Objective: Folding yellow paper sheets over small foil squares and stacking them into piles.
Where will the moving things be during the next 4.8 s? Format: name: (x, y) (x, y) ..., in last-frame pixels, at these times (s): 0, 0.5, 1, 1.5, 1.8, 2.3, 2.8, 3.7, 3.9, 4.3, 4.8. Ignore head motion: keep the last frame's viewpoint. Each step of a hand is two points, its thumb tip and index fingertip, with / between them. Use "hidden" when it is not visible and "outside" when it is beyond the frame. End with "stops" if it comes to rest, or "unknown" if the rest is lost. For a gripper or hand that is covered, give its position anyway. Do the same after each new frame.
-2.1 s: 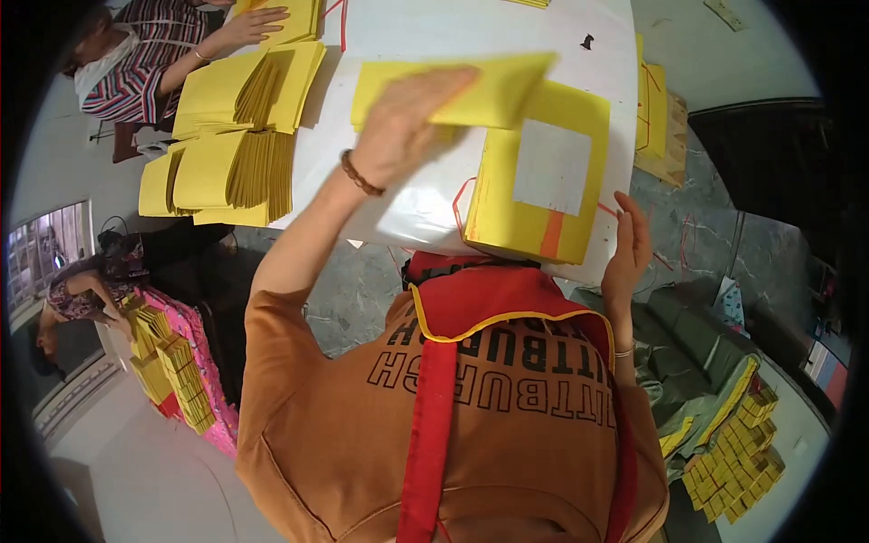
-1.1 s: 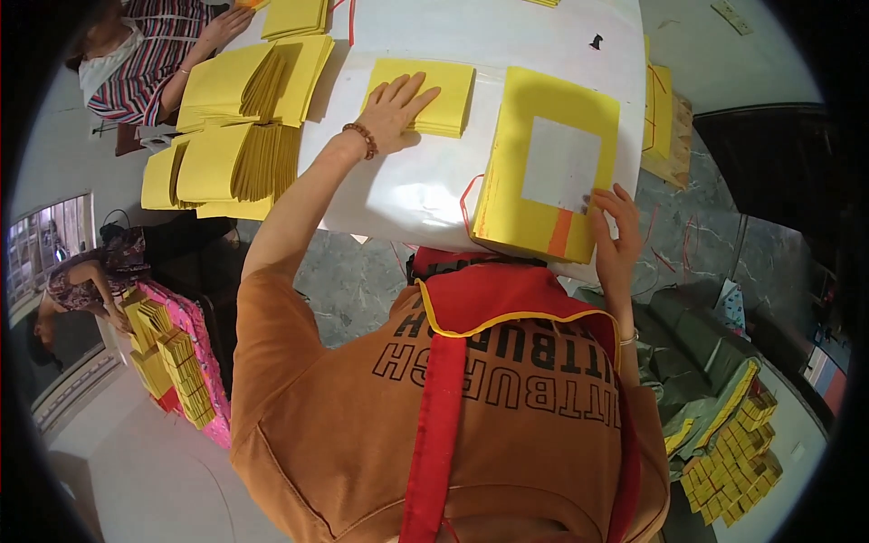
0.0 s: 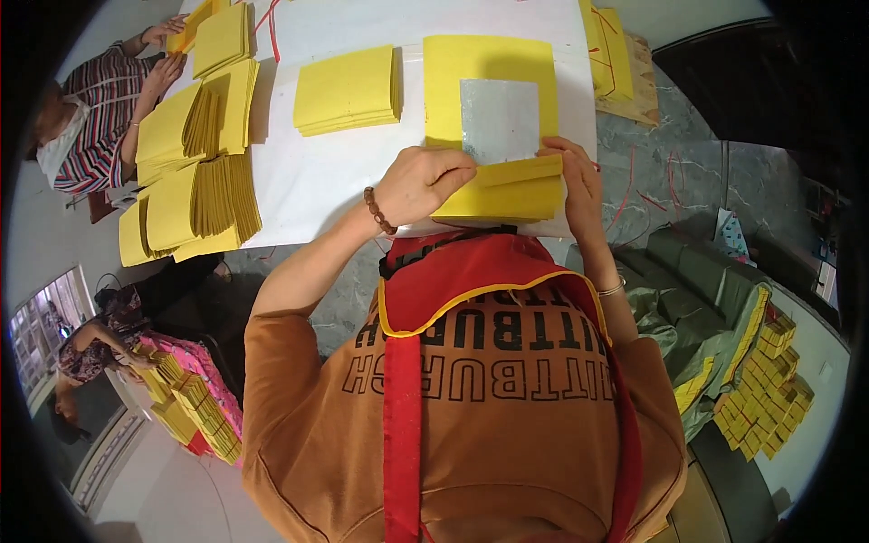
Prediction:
left hand: (471, 173)/(471, 171) (466, 172)/(469, 172) (462, 170)/(466, 174) (461, 194)/(465, 170) (475, 190)/(478, 179) (473, 180)/(477, 172) (472, 183)/(477, 166) (468, 168)/(468, 108) (470, 166)/(462, 103) (469, 177)/(479, 144) (467, 178)/(469, 149)
right hand: (564, 155)/(542, 153) (567, 152)/(543, 149) (558, 169)/(545, 154) (543, 171)/(544, 159) (542, 172)/(544, 159) (541, 174)/(543, 157) (543, 175)/(543, 158) (534, 172)/(553, 121) (531, 180)/(542, 128) (530, 189)/(541, 143) (534, 186)/(535, 157)

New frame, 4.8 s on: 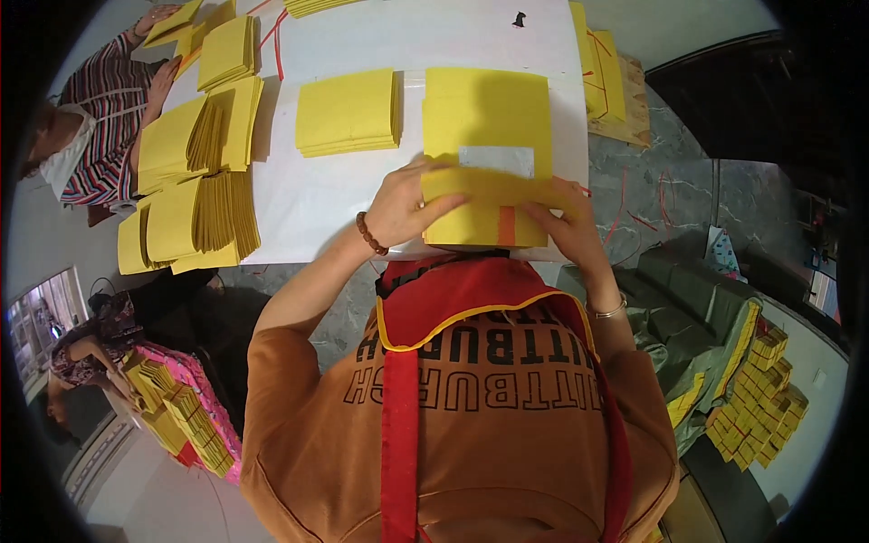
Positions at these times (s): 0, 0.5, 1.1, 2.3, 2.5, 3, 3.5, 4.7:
yellow paper sheets with foil square: (493, 163) (492, 143) (489, 132) (487, 138) (479, 120) (344, 111) stops
left hand: (463, 206)/(466, 177) (458, 146)/(442, 141) (449, 128)/(430, 99) (485, 172)/(513, 138) (462, 137)/(492, 107) (342, 140)/(364, 108) (356, 150)/(361, 108) (465, 217)/(466, 212)
right hand: (526, 213)/(528, 185) (532, 171)/(538, 144) (531, 159)/(535, 139) (569, 178)/(566, 156) (566, 184)/(564, 164) (565, 184)/(560, 171) (550, 186)/(554, 171) (541, 182)/(536, 175)

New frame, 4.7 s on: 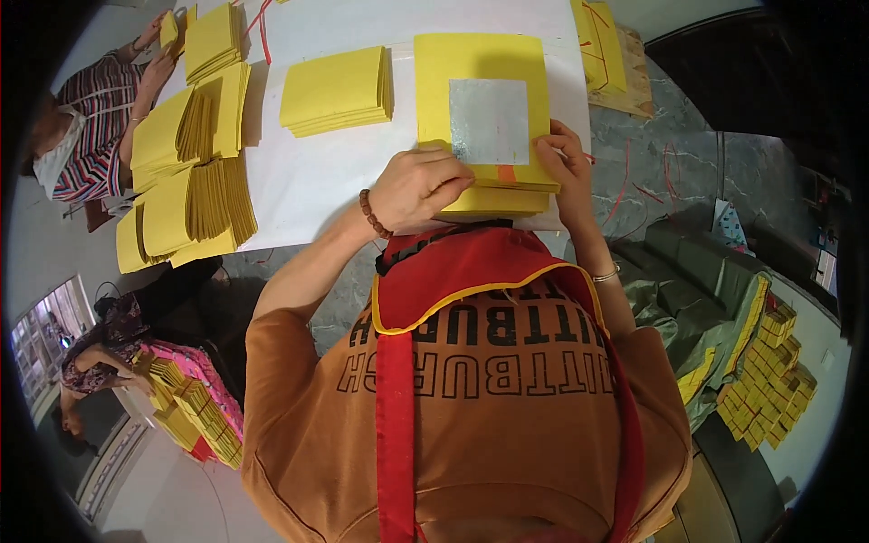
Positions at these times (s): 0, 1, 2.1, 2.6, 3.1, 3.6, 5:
yellow paper sheets with foil square: (483, 118) (483, 119) (488, 129) (499, 132) (487, 118) (488, 118) (325, 77)
left hand: (463, 185)/(464, 180) (460, 174)/(461, 174) (441, 162)/(461, 140) (445, 155)/(439, 145) (444, 131)/(439, 124) (487, 150)/(492, 103) (320, 100)/(339, 64)
right hand: (541, 147)/(536, 140) (571, 144)/(536, 140) (531, 168)/(539, 140) (528, 172)/(524, 159) (530, 146)/(536, 117) (529, 145)/(535, 119) (573, 148)/(571, 128)

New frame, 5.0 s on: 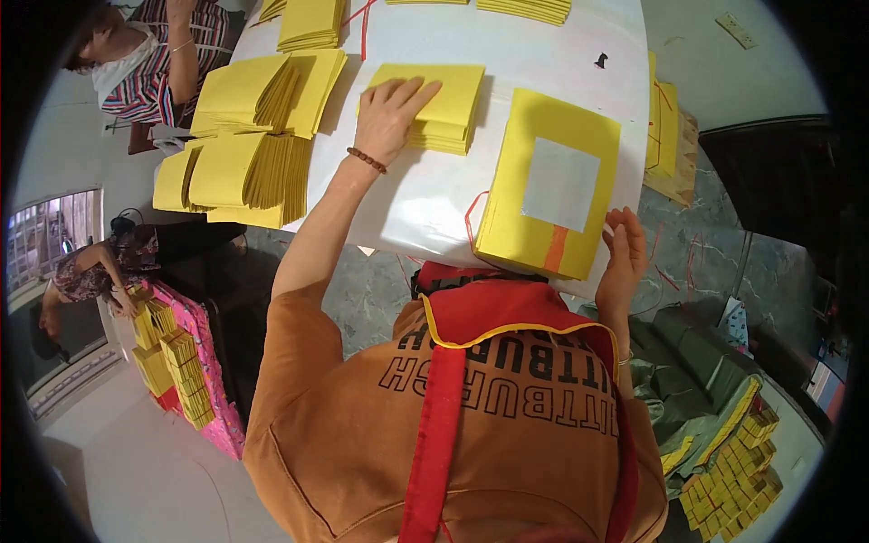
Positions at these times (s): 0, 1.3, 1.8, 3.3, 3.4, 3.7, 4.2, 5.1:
yellow paper sheets with foil square: (554, 181) (554, 181) (554, 179) (553, 177) (553, 176) (555, 175) (550, 218) (548, 193)
left hand: (409, 113)/(438, 87) (507, 253)/(530, 212) (521, 235)/(521, 229) (509, 227)/(510, 229) (509, 227)/(510, 228) (512, 242)/(521, 226) (482, 232)/(511, 220) (502, 187)/(494, 180)
right hand: (622, 228)/(624, 209) (595, 225)/(595, 212) (602, 220)/(596, 208) (608, 218)/(597, 209) (606, 220)/(597, 209) (580, 240)/(584, 228) (579, 254)/(586, 241) (578, 220)/(589, 196)

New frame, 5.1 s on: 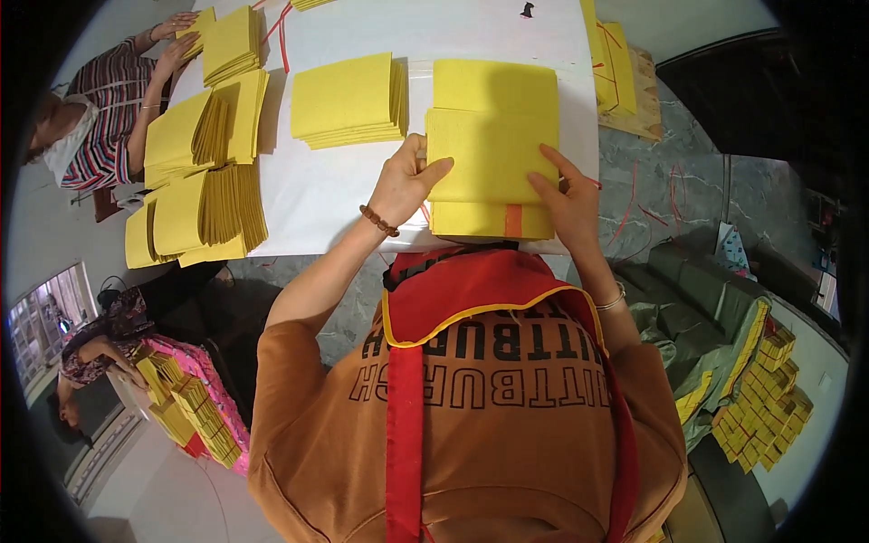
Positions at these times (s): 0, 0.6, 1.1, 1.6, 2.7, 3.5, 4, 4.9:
yellow paper sheets with foil square: (493, 157) (492, 158) (495, 158) (490, 158) (353, 100) (342, 93) stops
left hand: (446, 163)/(437, 158) (503, 194)/(502, 144) (493, 204)/(505, 156) (487, 189)/(505, 155) (347, 139)/(366, 104) (346, 139)/(358, 95) (464, 235)/(481, 203) (462, 195)/(463, 193)
right hand: (533, 178)/(540, 151) (529, 186)/(541, 154) (498, 228)/(515, 178) (578, 186)/(570, 151) (576, 180)/(562, 170) (559, 183)/(558, 165) (542, 184)/(540, 173) (555, 171)/(543, 167)

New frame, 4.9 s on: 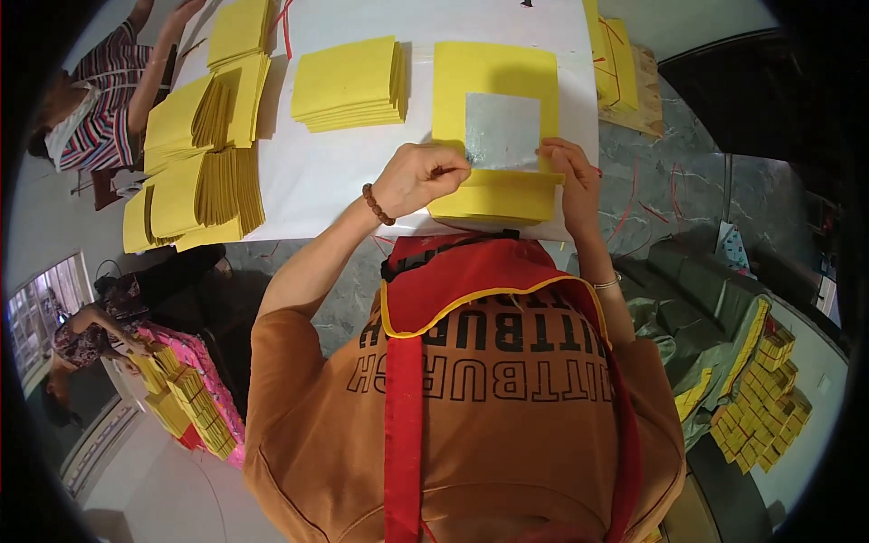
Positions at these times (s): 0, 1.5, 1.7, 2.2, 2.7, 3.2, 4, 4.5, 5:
yellow paper sheets with foil square: (497, 125) (497, 155) (509, 142) (492, 124) (493, 125) (490, 119) (438, 47) (347, 79) (346, 77)
left hand: (460, 176)/(461, 174) (443, 190)/(463, 176) (455, 154)/(450, 146) (453, 131)/(450, 130) (511, 179)/(523, 126) (503, 175)/(511, 128) (410, 79)/(437, 43) (340, 104)/(358, 75) (353, 114)/(359, 76)
right hand: (555, 154)/(543, 151) (533, 209)/(533, 192) (533, 182)/(539, 160) (539, 143)/(541, 121) (539, 142)/(542, 123) (501, 196)/(517, 147) (582, 134)/(577, 117) (574, 143)/(568, 130) (571, 149)/(567, 136)

